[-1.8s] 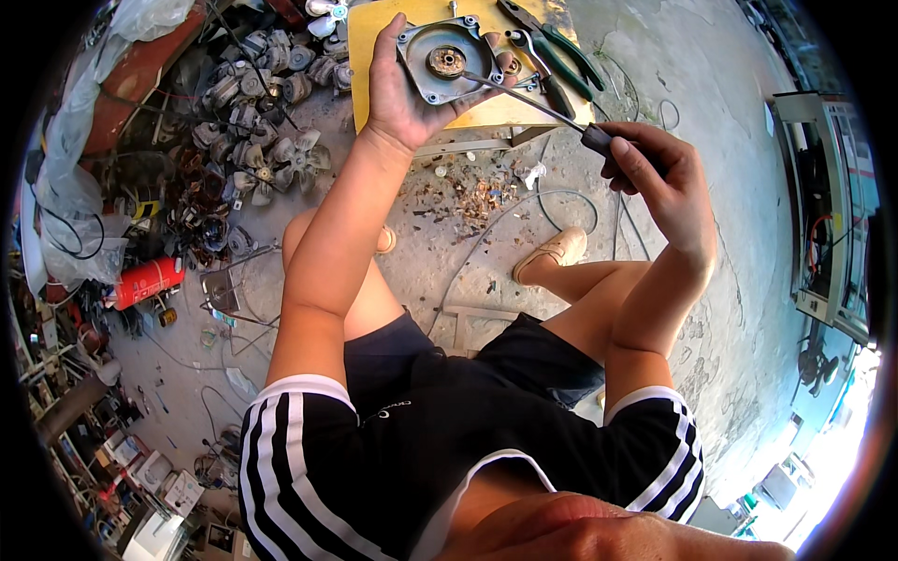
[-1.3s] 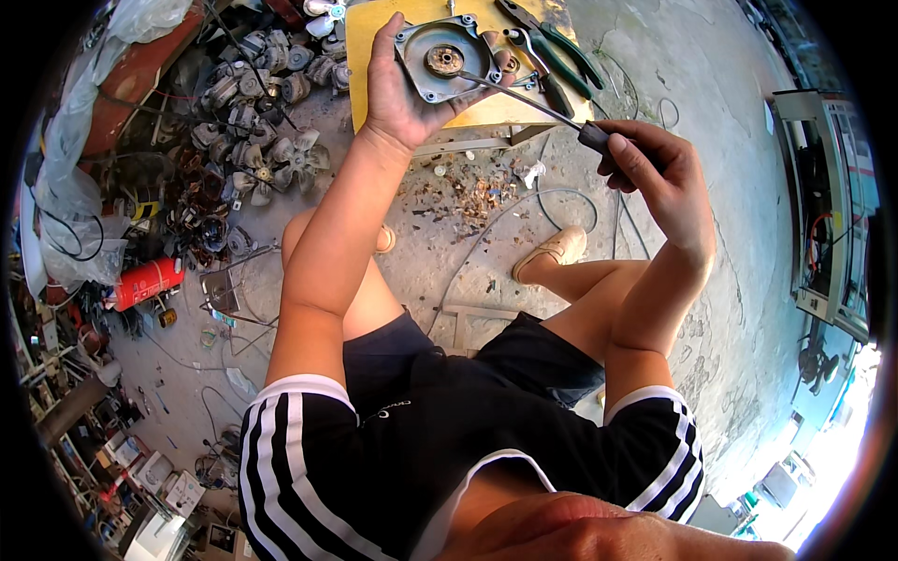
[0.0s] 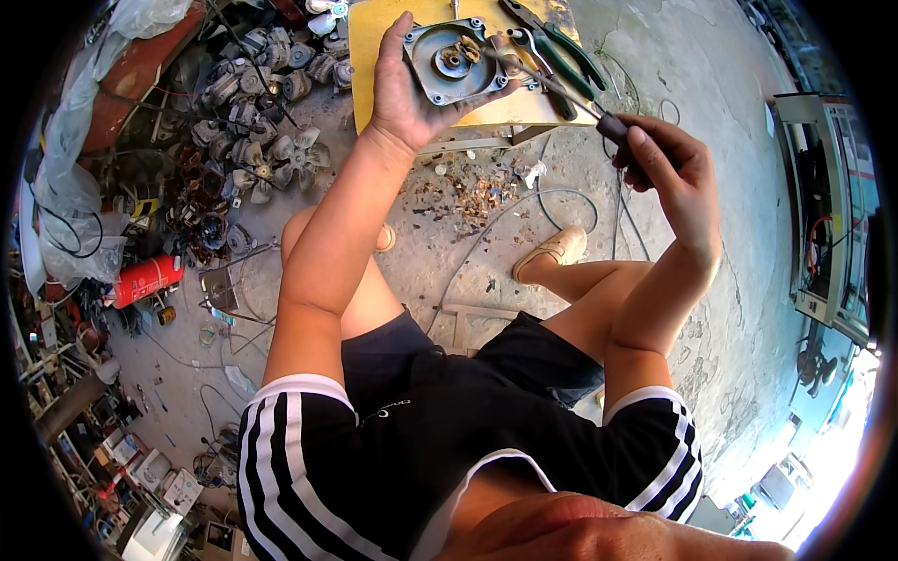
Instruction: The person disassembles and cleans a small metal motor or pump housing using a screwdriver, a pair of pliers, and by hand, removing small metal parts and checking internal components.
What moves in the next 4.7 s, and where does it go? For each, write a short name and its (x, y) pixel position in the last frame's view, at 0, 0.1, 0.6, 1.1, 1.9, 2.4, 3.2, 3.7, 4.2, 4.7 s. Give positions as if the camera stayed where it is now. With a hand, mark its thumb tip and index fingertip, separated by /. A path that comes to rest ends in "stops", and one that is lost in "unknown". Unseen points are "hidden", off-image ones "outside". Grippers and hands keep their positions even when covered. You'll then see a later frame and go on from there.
black-handled screwdriver: (608, 123) (605, 131) (624, 99) (604, 107) (610, 105) (608, 111) (602, 108) (592, 113) (590, 118) (579, 114)
grey metal motor end cover: (452, 62) (454, 59) (480, 81) (472, 74) (467, 68) stops
brass retaining ring cap: (467, 49) (468, 47) (495, 70) (502, 68) (513, 63) stops
left hand: (402, 18)/(485, 23) (403, 15)/(485, 20) (464, 47)/(491, 60) (481, 71)/(471, 55) (477, 68)/(460, 42) (472, 60)/(454, 36) (474, 61)/(464, 45) (466, 58)/(459, 44) (470, 57)/(460, 43) (474, 60)/(466, 45)
right hand: (633, 131)/(613, 118) (629, 138)/(613, 125) (672, 130)/(664, 102) (627, 127)/(643, 108) (643, 115)/(649, 108) (642, 113)/(650, 112) (631, 117)/(642, 113) (618, 122)/(631, 116) (625, 124)/(630, 115) (595, 135)/(612, 115)

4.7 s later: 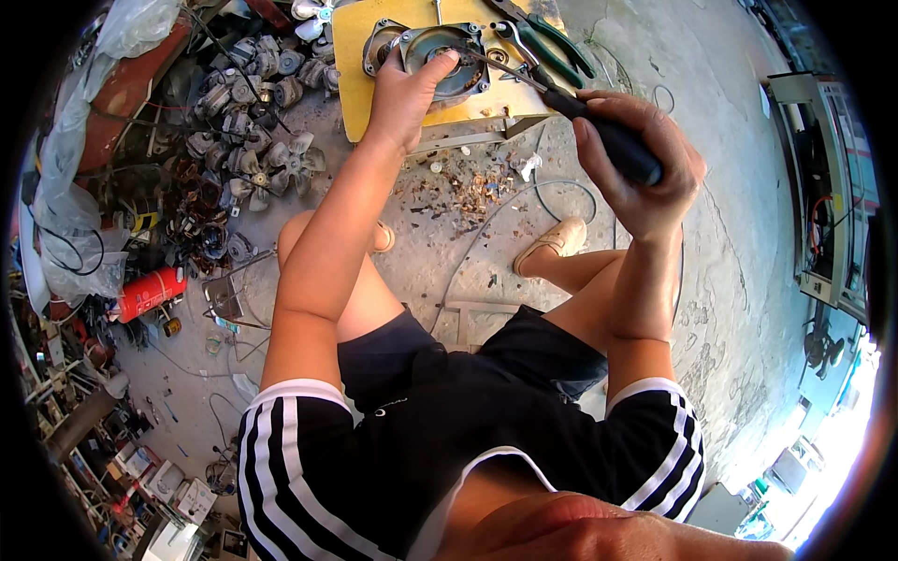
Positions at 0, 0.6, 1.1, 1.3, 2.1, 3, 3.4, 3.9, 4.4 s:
black-handled screwdriver: (561, 102) (596, 78) (580, 81) (596, 81) (598, 89) (595, 101) (607, 101) (599, 97) (598, 99)
grey metal motor end cover: (446, 62) (463, 69) (483, 92) (481, 82) (471, 56) (482, 94) (480, 84) stops
left hand: (456, 56)/(448, 43) (431, 36)/(466, 41) (458, 53)/(485, 63) (453, 51)/(485, 63) (412, 24)/(484, 31) (454, 48)/(502, 72) (447, 44)/(496, 65) (452, 46)/(491, 58) (467, 71)/(482, 60)
right hand: (580, 123)/(595, 101) (608, 99)/(628, 85) (590, 90)/(607, 79) (613, 90)/(630, 81) (626, 106)/(639, 91) (626, 107)/(626, 86) (645, 116)/(650, 90) (629, 111)/(639, 87) (630, 105)/(637, 89)

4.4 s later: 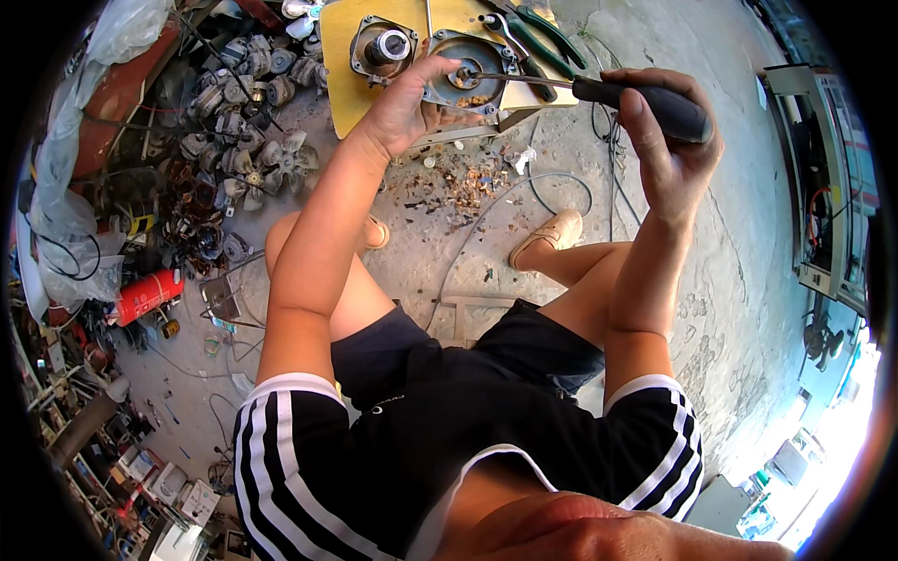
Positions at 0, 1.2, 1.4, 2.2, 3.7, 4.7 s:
black-handled screwdriver: (586, 88) (556, 127) (533, 132) (528, 54) (595, 96) (563, 137)
grey metal motor end cover: (466, 73) (491, 112) (488, 129) (486, 139) (456, 179) (435, 161)
silver slotted spring washer: hidden (493, 112) (496, 126) (499, 79) stops
left hand: (455, 65)/(470, 53) (480, 84)/(504, 95) (490, 96)/(508, 100) (472, 109)/(492, 119) (473, 206)/(456, 146) (383, 150)/(457, 142)
right hand: (619, 93)/(626, 77) (523, 122)/(523, 110) (516, 134)/(507, 114) (508, 51)/(519, 33) (633, 77)/(629, 84) (615, 95)/(607, 99)

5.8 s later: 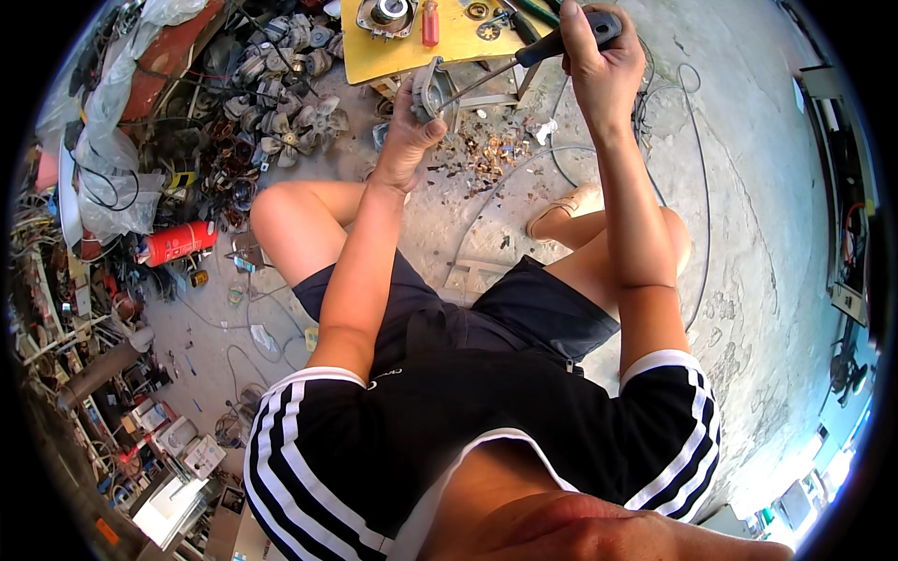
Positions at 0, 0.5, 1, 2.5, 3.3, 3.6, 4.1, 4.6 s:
black-handled screwdriver: (530, 55) (567, 62) (551, 77) (501, 1) (451, 14) (450, 13) (449, 12) (452, 33)
grey metal motor end cover: (432, 95) (452, 157) (401, 128) (369, 118) stops
finned motor housing with rotor: (386, 14) (386, 14) (386, 14) (386, 14) (381, 11) (384, 4) (380, 7) outside
left hand: (449, 123)/(426, 71) (446, 140)/(461, 151) (399, 131)/(405, 143) (400, 48)/outside (408, 46)/outside (403, 39)/outside (409, 36)/outside (423, 29)/outside
right hand: (566, 4)/(577, 20) (564, 26)/(589, 29) (543, 39)/(572, 46) (495, 8)/(523, 7) (451, 31)/(459, 16) (450, 35)/(459, 21) (449, 32)/(454, 17) (427, 1)/outside

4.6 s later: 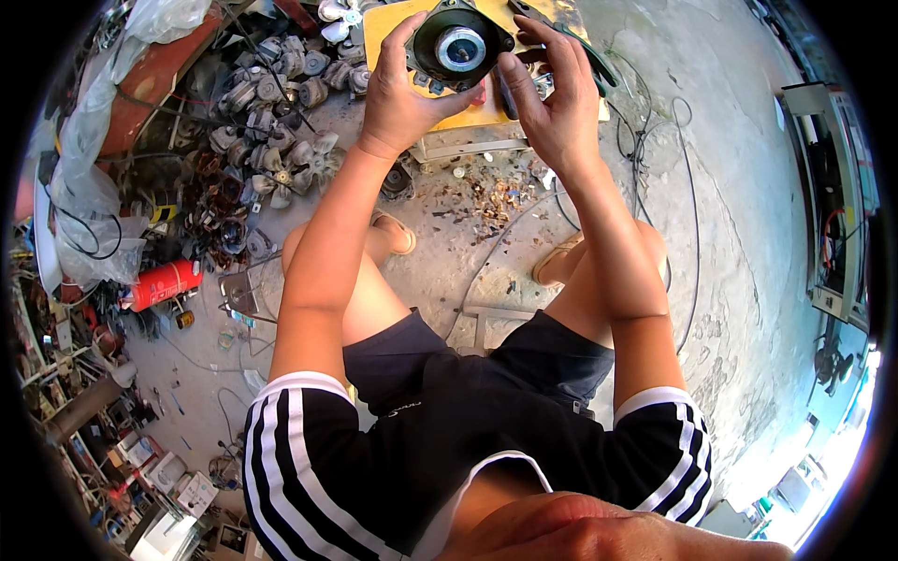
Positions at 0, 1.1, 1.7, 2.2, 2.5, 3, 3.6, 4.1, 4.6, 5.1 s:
finned motor housing with rotor: (457, 48) (490, 34) (505, 46) (510, 50) (512, 50) (508, 46) (507, 47) (491, 24) (544, 59) (557, 120)
small metal bracket: hidden hidden hidden hidden hidden hidden hidden hidden (501, 65) (503, 133)
left hand: (475, 85)/(426, 17) (516, 72)/(473, 7) (504, 80)/(493, 11) (509, 84)/(505, 16) (513, 84)/(505, 16) (514, 82)/(496, 12) (512, 84)/(500, 12) (513, 59)/outside (538, 108)/(520, 15) (519, 149)/(518, 110)
right hand: (498, 62)/(519, 22) (541, 36)/(540, 26) (548, 31)/(524, 35) (549, 34)/(530, 43) (549, 36)/(530, 40) (542, 38)/(528, 38) (531, 56)/(522, 41) (554, 59)/(557, 48) (531, 68)/(534, 31) (525, 159)/(543, 82)

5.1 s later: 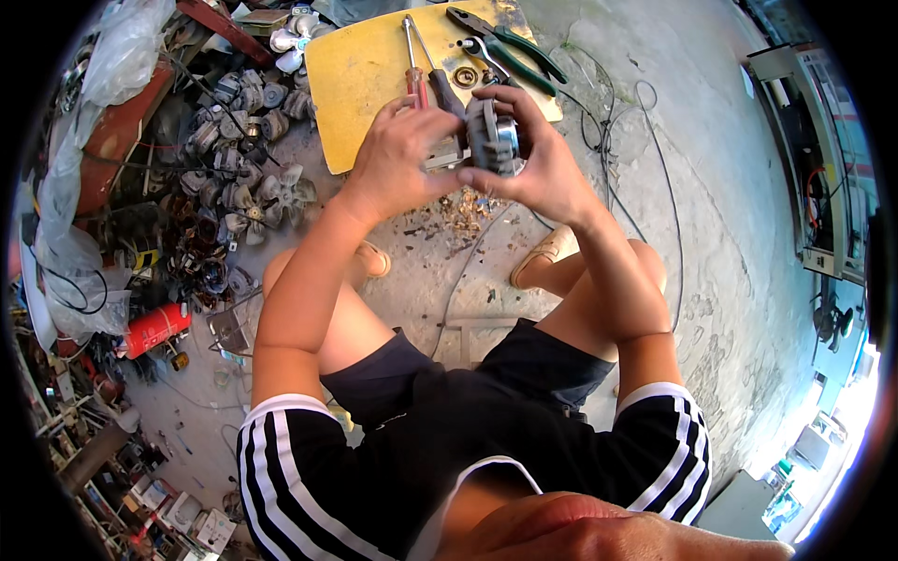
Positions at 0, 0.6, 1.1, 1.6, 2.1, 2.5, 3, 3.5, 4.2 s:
finned motor housing with rotor: (491, 136) (503, 228) (579, 168) (560, 123) (491, 103) (469, 83) (462, 86) (461, 123) (470, 153)
small metal bracket: (445, 154) (470, 243) (449, 226) (434, 214) hidden hidden hidden hidden hidden
left hand: (465, 166)/(458, 127) (467, 247)/(456, 222) (393, 175)/(379, 179) (438, 228)/(440, 204) (456, 122)/(464, 79) (450, 91)/(467, 49) (471, 142)/(458, 46) (481, 189)/(483, 75) (486, 210)/(494, 107)
right hand: (467, 179)/(479, 94) (492, 268)/(480, 183) (553, 202)/(567, 120) (533, 145)/(548, 82) (462, 141)/(497, 38) (449, 135)/(493, 18) (458, 101)/(469, 94) (461, 147)/(478, 112) (471, 178)/(485, 125)

